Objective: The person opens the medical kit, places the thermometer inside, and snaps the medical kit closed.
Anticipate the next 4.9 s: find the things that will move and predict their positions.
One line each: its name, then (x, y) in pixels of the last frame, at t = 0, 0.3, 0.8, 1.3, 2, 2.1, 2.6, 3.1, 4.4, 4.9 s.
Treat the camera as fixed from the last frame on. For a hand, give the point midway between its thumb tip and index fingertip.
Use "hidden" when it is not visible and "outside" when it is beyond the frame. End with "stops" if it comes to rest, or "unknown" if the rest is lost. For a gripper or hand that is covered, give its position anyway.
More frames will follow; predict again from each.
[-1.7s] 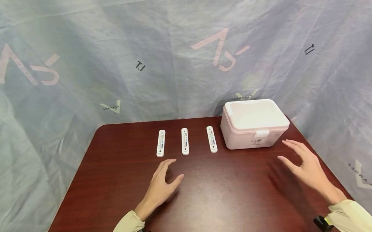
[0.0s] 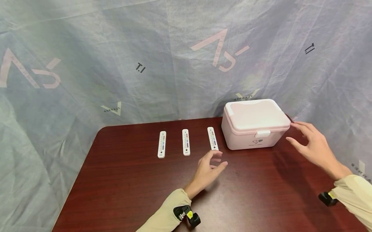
left hand: (226, 158) (232, 158) (241, 154) (247, 151) (254, 147) (254, 146) (257, 143) (260, 137) (265, 136) (261, 133)
right hand: (291, 132) (290, 129) (288, 126) (284, 125) stops

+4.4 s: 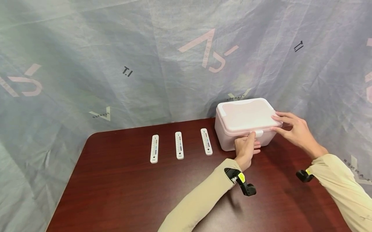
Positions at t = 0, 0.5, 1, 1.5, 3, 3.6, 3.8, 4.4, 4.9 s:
left hand: (258, 136) (254, 133) (254, 133) (253, 133) (254, 132) (256, 131) (254, 129) (256, 133) (256, 139)

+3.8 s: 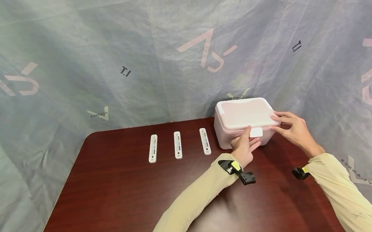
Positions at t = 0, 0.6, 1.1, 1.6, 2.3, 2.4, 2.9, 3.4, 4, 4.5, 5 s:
left hand: (252, 129) (254, 132) (254, 138) (254, 141) (245, 143) (243, 143) (234, 140) (226, 130) (229, 129) stops

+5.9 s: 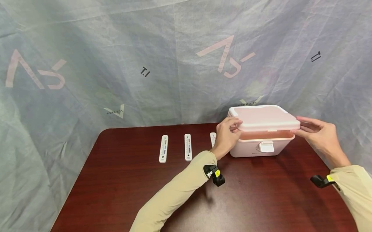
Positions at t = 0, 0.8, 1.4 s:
left hand: (243, 127) (245, 120) (245, 118)
right hand: (296, 125) (298, 119) (300, 117)

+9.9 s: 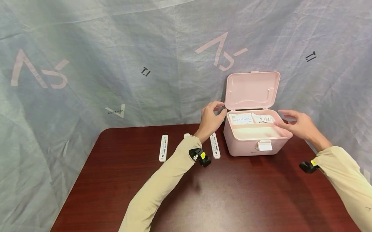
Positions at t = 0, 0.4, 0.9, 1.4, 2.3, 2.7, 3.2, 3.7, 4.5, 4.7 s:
left hand: (226, 107) (226, 110) (226, 116) (224, 120) (218, 132) (217, 138) (216, 144) (217, 148) stops
right hand: (279, 118) (280, 122) (284, 129) stops

